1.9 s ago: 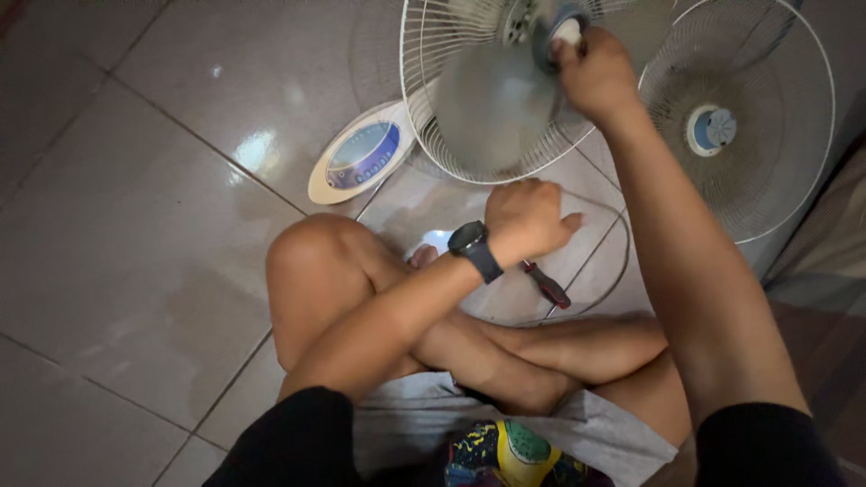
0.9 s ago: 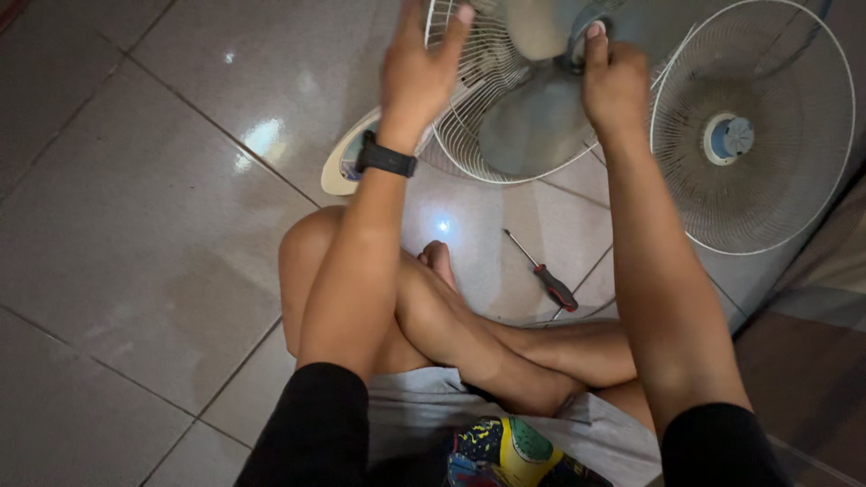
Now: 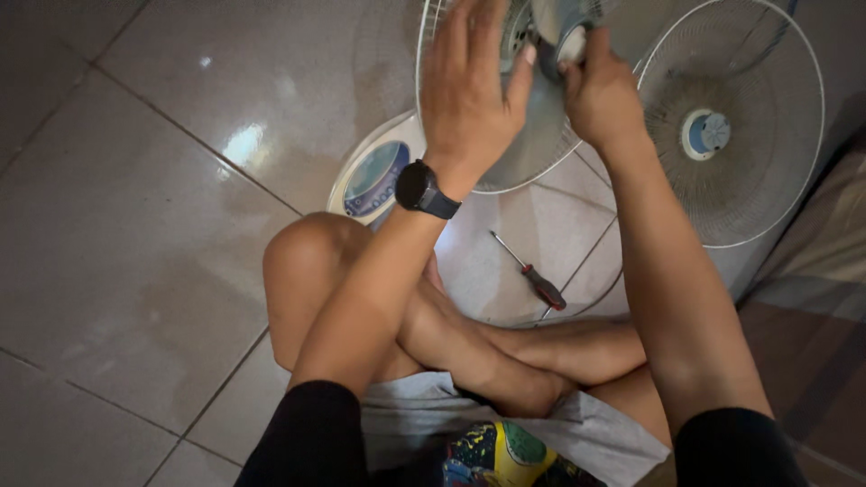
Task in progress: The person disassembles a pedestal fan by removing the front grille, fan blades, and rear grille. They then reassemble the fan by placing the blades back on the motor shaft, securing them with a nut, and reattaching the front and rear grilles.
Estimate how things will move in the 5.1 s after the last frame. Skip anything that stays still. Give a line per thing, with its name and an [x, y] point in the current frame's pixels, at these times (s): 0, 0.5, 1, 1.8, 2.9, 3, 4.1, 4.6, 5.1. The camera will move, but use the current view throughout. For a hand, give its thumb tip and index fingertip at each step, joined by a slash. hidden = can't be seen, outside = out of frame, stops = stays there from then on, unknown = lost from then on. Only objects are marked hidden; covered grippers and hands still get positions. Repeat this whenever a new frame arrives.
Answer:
white pedestal fan with rear wire grille: [498, 74] [489, 73] [477, 76] [474, 72] [477, 60] [473, 63] [465, 58] [480, 62] [484, 65]
gray three-blade fan propeller: [562, 47] [560, 40] [559, 41] [555, 39] [557, 23] [552, 24] [553, 22] [555, 29] [554, 29]
round white blade cap: [574, 43] [573, 36] [568, 35] [577, 31] [572, 16] [563, 15] [572, 4] [566, 26] [562, 29]
left hand: [527, 51]/outside [506, 85]/[510, 83] [553, 74]/[528, 89] [539, 84]/[532, 85] [514, 85]/[515, 77] [518, 90]/[519, 73] [534, 91]/[531, 81] [532, 94]/[523, 77] [528, 92]/[520, 79]
right hand: [562, 61]/[586, 37] [559, 58]/[591, 41] [562, 65]/[589, 43] [552, 61]/[585, 52] [560, 55]/outside [562, 51]/[588, 3] [578, 22]/[594, 16] [566, 33]/[581, 37] [585, 10]/[571, 64]

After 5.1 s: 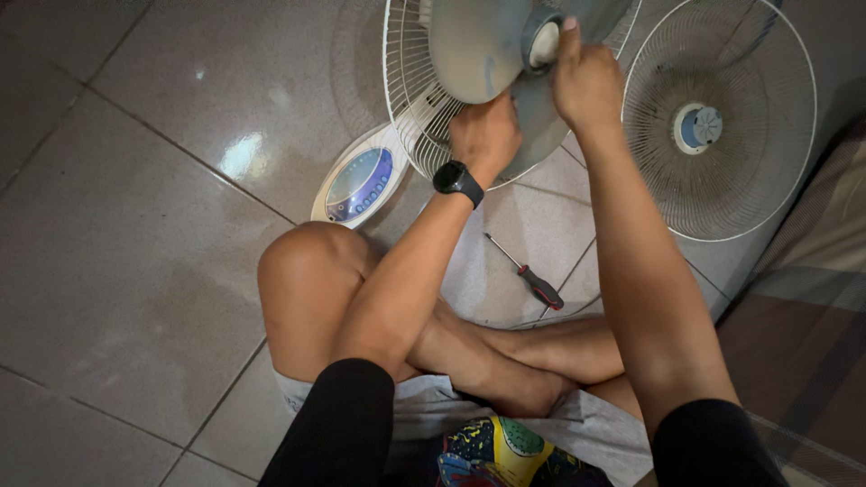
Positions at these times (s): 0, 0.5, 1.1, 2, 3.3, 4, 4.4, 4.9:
white pedestal fan with rear wire grille: [471, 74] [471, 74] [471, 74] [471, 74] [466, 79] [484, 78] [488, 78] [494, 84]
gray three-blade fan propeller: [539, 43] [544, 43] [546, 47] [544, 48] [543, 52] [553, 62] [555, 71] [570, 82]
round white blade cap: [545, 43] [551, 43] [553, 47] [552, 48] [565, 241] stops
left hand: [515, 103]/[507, 91] [513, 103]/[508, 81] [513, 105]/[508, 79] [513, 105]/[510, 78] [515, 117]/[503, 82] [425, 34]/outside [408, 70]/[394, 16] [409, 71]/[394, 11]
right hand: [567, 25]/[556, 75] [545, 50]/[566, 55] [552, 56]/[570, 52] [549, 56]/[570, 53] [566, 200]/[600, 195] [524, 85]/[572, 12] [533, 94]/[562, 31] [542, 102]/[588, 38]

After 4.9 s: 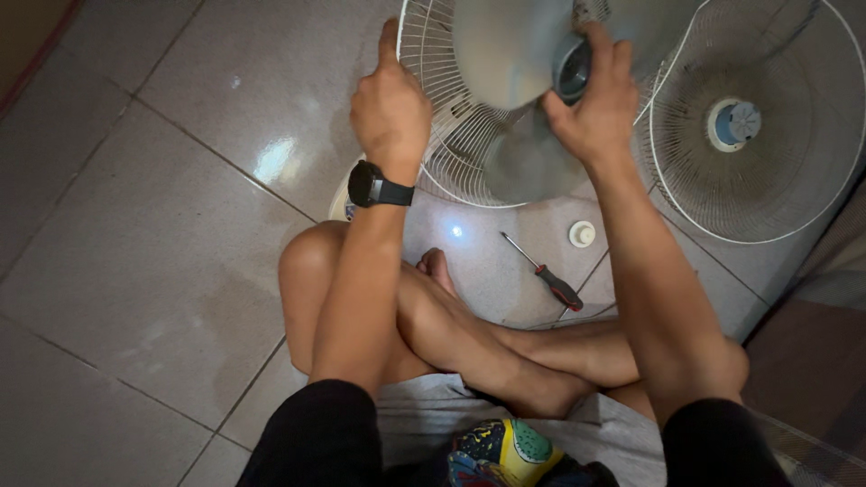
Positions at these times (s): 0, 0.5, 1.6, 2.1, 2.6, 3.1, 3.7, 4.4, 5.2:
white pedestal fan with rear wire grille: [494, 78] [501, 76] [535, 111] [535, 111] [535, 111] [535, 111] [519, 116] [482, 98] [459, 73]
gray three-blade fan propeller: [572, 70] [575, 88] [646, 243] [636, 254] [646, 256] [748, 249] [671, 209] [675, 233] [656, 148]
left hand: [407, 72]/[387, 15] [409, 77]/[390, 18] [520, 97]/[503, 56] [540, 110]/[529, 79] [535, 103]/[521, 74] [419, 47]/[387, 32] [412, 50]/[414, 64] [361, 30]/[359, 33] [355, 32]/[360, 39]
right hand: [545, 92]/[588, 23] [556, 122]/[582, 57] [650, 231]/[656, 207] [647, 240]/[648, 217] [664, 244]/[659, 222] [762, 268]/[744, 243] [651, 219]/[683, 201] [654, 239]/[700, 210] [634, 155]/[673, 123]

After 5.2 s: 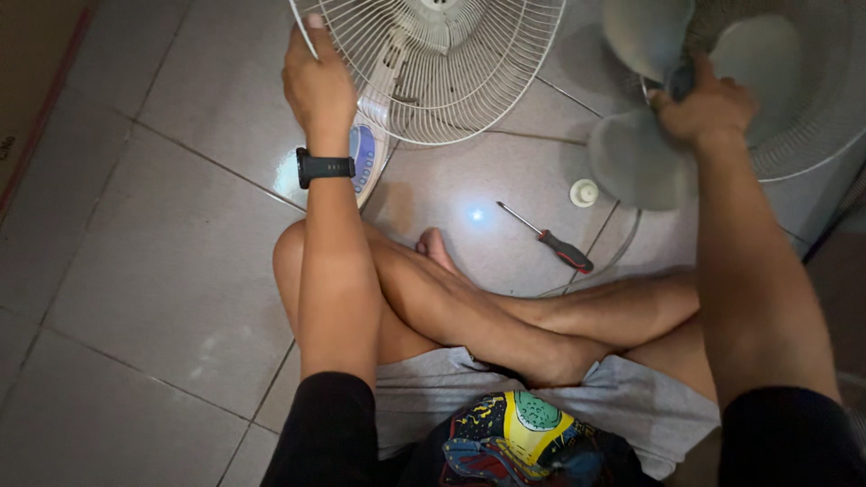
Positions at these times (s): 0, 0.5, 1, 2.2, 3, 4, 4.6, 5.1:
white pedestal fan with rear wire grille: [426, 41] [433, 38] [428, 61] [438, 51] [434, 48] [450, 46] [437, 47] [437, 40]
gray three-blade fan propeller: [681, 84] [680, 95] [705, 76] stops
red and black screwdriver: [547, 238] [547, 238] [547, 238] [567, 187] [487, 78] [490, 66] [542, 223] [536, 220]
left hand: [314, 19]/[325, 25] [320, 27]/[307, 6] [294, 64]/[295, 20] [490, 86]/[472, 108] [455, 42]/[473, 37] [309, 1]/[309, 15] [297, 7]/[295, 14] [294, 2]/[300, 25]
right hand: [652, 97]/[697, 51] [631, 96]/[666, 45] [812, 196]/[820, 201] [572, 209]/[581, 194] [500, 113]/[507, 81] [496, 94]/[501, 67] [546, 236]/[555, 224] [480, 40]/[504, 29]

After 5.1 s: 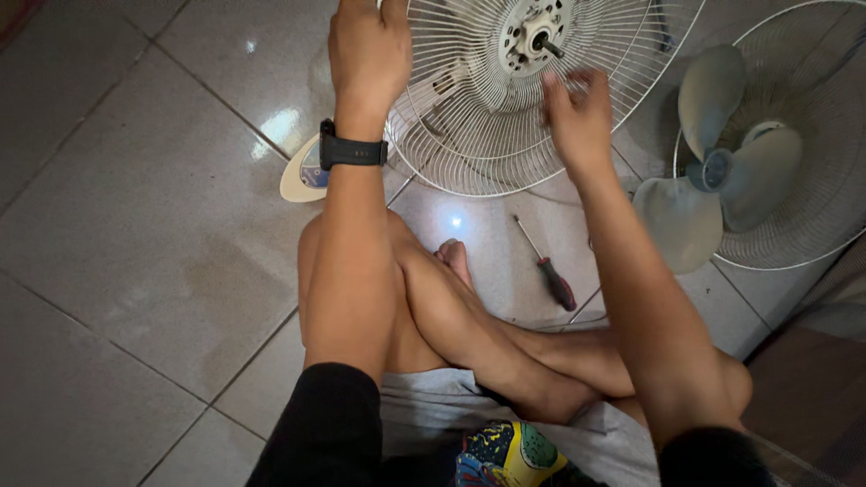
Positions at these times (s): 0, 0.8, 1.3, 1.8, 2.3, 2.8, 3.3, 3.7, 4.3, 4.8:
white pedestal fan with rear wire grille: [514, 68] [507, 60] [513, 65] [509, 62] [502, 59] [504, 60] [505, 62] [504, 61] [512, 37] [532, 70]
white lobed grille lock nut: [539, 39] [536, 40] [541, 35] [540, 36] [528, 36] [536, 32] [530, 31] [533, 33] [534, 43] [544, 83]
left hand: outside/[386, 9] outside/[392, 2] outside/[388, 15] outside/[391, 9] outside/[390, 4] outside/[390, 7] outside/[389, 13] outside/[388, 11] outside outside/[420, 6]
right hand: [547, 79]/[567, 76] [522, 54]/[547, 24] [552, 61]/[538, 53] [518, 45]/[555, 28] [534, 66]/[539, 31] [518, 43]/[551, 21] [548, 52]/[531, 47] [518, 55]/[547, 20] [531, 70]/[515, 61] [507, 93]/[535, 86]

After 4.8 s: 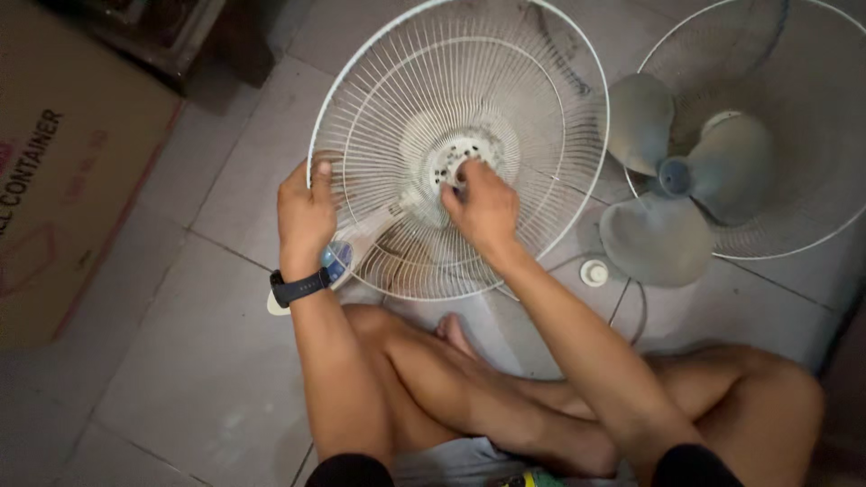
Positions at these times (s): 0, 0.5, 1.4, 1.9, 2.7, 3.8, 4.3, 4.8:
white pedestal fan with rear wire grille: [449, 169] [454, 182] stops
white lobed grille lock nut: [463, 176] [466, 190] stops
right hand: [441, 190]/[462, 176] [449, 202]/[478, 185] [449, 200]/[481, 176] [471, 211]/[455, 201] [465, 206]/[473, 179] [469, 207]/[473, 172] [484, 205]/[464, 185] [464, 206]/[476, 178]

